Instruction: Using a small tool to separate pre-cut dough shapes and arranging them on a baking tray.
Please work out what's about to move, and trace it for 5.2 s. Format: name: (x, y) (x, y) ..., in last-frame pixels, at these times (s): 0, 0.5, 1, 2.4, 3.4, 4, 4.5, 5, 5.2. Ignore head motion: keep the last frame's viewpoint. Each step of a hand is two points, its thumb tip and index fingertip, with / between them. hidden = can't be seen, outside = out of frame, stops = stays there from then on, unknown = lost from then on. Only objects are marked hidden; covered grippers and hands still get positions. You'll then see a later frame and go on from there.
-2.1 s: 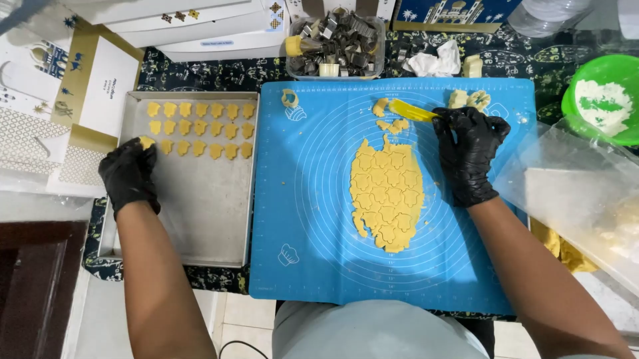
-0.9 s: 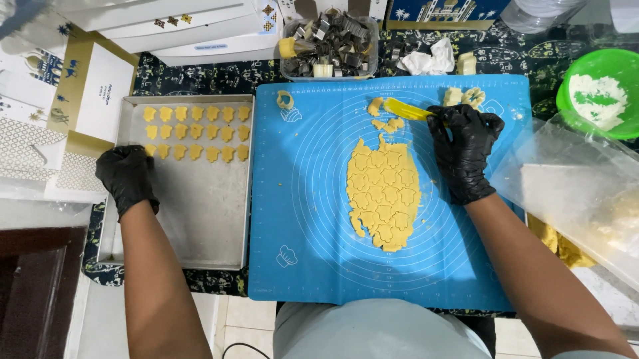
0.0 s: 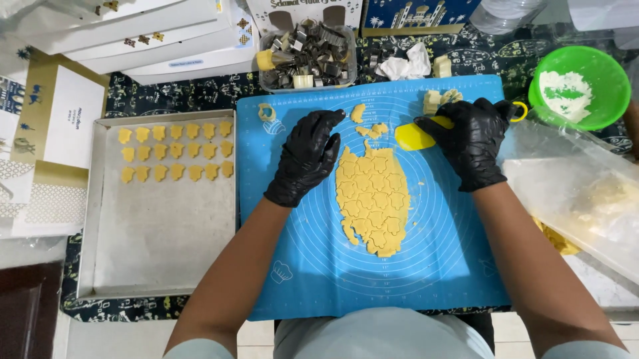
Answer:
yellow plastic spatula: (429, 131) (421, 140) (411, 147) (405, 137) stops
flower-shaped dough cutout: hidden hidden hidden (376, 143) (372, 145) (316, 121) (101, 156) (219, 187) (225, 190)
left hand: (336, 133)/(344, 112) (334, 128)/(339, 108) (341, 126)/(340, 110) (355, 147)/(358, 123) (369, 157)/(361, 131) (314, 118)/(313, 102) (102, 160)/(92, 153) (221, 189)/(212, 175) (224, 192)/(216, 181)
right hand: (419, 119)/(444, 116) (411, 129)/(428, 126) (400, 140)/(412, 134) (405, 126)/(412, 122) (402, 128)/(411, 121) (406, 127)/(412, 126) (409, 123)/(414, 124) (406, 123)/(417, 117) (408, 128)/(414, 123)

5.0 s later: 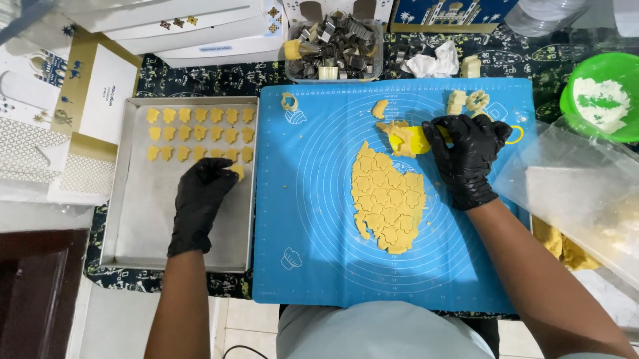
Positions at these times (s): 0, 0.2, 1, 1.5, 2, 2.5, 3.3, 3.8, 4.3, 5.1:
yellow plastic spatula: (423, 139) (424, 139) (424, 138) (430, 130) (433, 126) (411, 129) (402, 140) (411, 142) (406, 144) (432, 127)
left hand: (238, 175)/(230, 161) (241, 178)/(233, 167) (237, 174)/(237, 166) (345, 132)/(353, 114) (350, 127)/(363, 117) (342, 121)/(353, 112) (341, 120)/(353, 113) (357, 134)/(362, 124) (377, 157)/(376, 133) (380, 156)/(381, 140)
right hand: (425, 121)/(437, 117) (427, 127)/(434, 122) (429, 125)/(432, 120) (435, 126)/(440, 122) (440, 117)/(448, 115) (404, 115)/(417, 105) (393, 121)/(401, 113) (410, 126)/(418, 126) (414, 132)/(418, 131) (446, 109)/(453, 107)

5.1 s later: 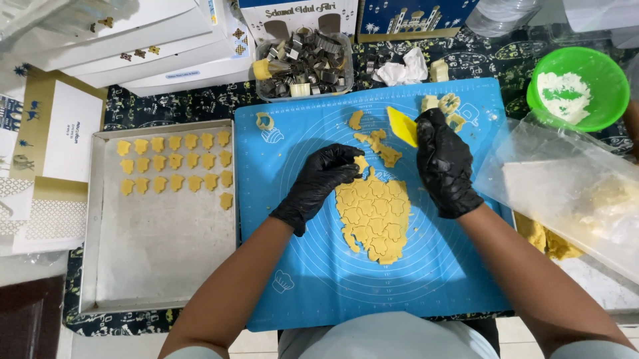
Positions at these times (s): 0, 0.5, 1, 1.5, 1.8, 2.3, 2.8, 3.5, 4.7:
yellow plastic spatula: (410, 134) (403, 140) (399, 146) (407, 138) (412, 128) (416, 129) (413, 130) (391, 145) (356, 150)
flower-shaped dough cutout: (360, 164) (367, 169) (367, 170) (345, 150) (204, 181) (213, 199) (212, 199) hidden (210, 202)
left hand: (362, 168)/(361, 151) (367, 169)/(365, 156) (369, 170)/(367, 160) (347, 153)/(342, 135) (208, 184)/(195, 171) (212, 199)/(203, 193) (206, 199)/(200, 195) (260, 146)/(260, 130) (305, 126)/(304, 119)
right hand: (422, 115)/(429, 112) (371, 164)/(376, 152) (366, 168)/(371, 163) (382, 155)/(386, 150) (397, 139)/(395, 128) (405, 135)/(402, 123) (402, 137)/(405, 122) (392, 140)/(386, 119) (345, 161)/(353, 144)

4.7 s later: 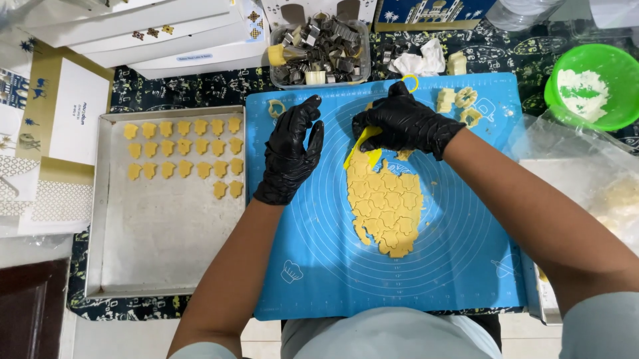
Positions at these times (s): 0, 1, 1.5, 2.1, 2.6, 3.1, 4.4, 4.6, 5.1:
yellow plastic spatula: (369, 142) (405, 143) (410, 146) (412, 140) (422, 129) (425, 133) (428, 132) (427, 136) (454, 150)
flower-shaped dough cutout: (359, 166) (380, 152) (385, 152) (373, 154) (290, 127) (200, 188) (204, 188) (205, 188) (210, 190)
left hand: (322, 115)/(321, 107) (360, 147)/(364, 131) (370, 155)/(366, 135) (373, 158)/(367, 135) (284, 136)/(284, 112) (202, 192)/(192, 183) (195, 187)/(191, 177) (216, 162)/(206, 145) (369, 135)/(373, 122)
right hand: (358, 153)/(366, 136) (403, 139)/(407, 127) (410, 142)/(414, 129) (413, 136)/(418, 126) (428, 125)/(434, 116) (429, 127)/(436, 116) (432, 126)/(438, 114) (429, 125)/(436, 116) (442, 142)/(459, 138)

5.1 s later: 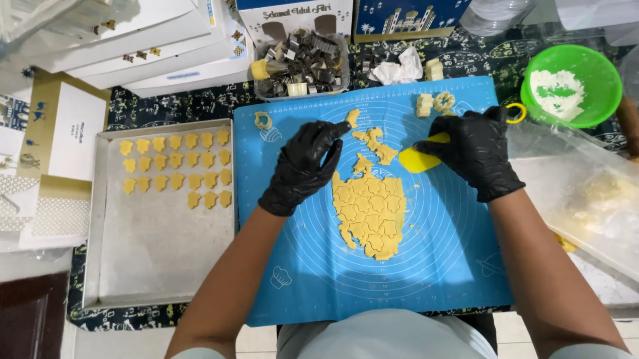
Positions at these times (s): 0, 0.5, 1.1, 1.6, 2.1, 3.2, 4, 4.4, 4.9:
yellow plastic spatula: (430, 152) (421, 162) (422, 163) (426, 163) (418, 170) (413, 161) (403, 152) (405, 151) (410, 147)
flower-shaped dough cutout: (393, 186) (393, 186) (393, 186) (393, 186) (393, 186) (393, 172) (378, 162) (366, 161) (215, 174)
left hand: (345, 141)/(347, 128) (341, 145)/(343, 135) (344, 146)/(345, 134) (343, 149)/(345, 135) (345, 152)/(346, 138) (354, 159)/(356, 138) (373, 170)/(366, 146) (366, 165)/(361, 145) (220, 182)/(201, 159)
right hand: (418, 145)/(435, 140) (411, 155)/(422, 149) (406, 157)/(419, 152) (412, 157)/(425, 153) (406, 163)/(419, 160) (399, 153)/(414, 150) (395, 145)/(408, 135) (398, 146)/(409, 136) (402, 137)/(417, 133)

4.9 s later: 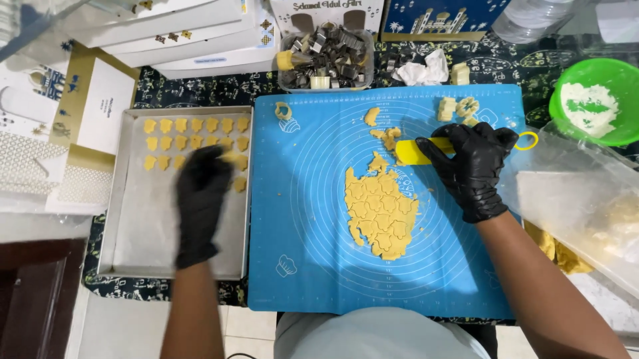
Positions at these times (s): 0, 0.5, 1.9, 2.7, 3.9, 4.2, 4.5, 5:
flower-shaped dough cutout: (232, 159) (193, 183) stops
small dough scrap: (377, 163) (377, 163) (377, 163) (385, 173) (382, 168) (381, 164) (380, 159) (368, 141)
left hand: (236, 167)/(220, 143) (191, 187)/(186, 175) (349, 143)/(358, 130) (376, 176)/(384, 159) (368, 167)/(385, 160) (378, 174)/(393, 159) (365, 173)/(387, 168) (363, 174)/(383, 171)
right hand: (420, 138)/(435, 136) (421, 141)/(435, 136) (416, 152)/(436, 148) (415, 147)/(435, 139) (413, 150)/(430, 140) (419, 144)/(435, 140) stops

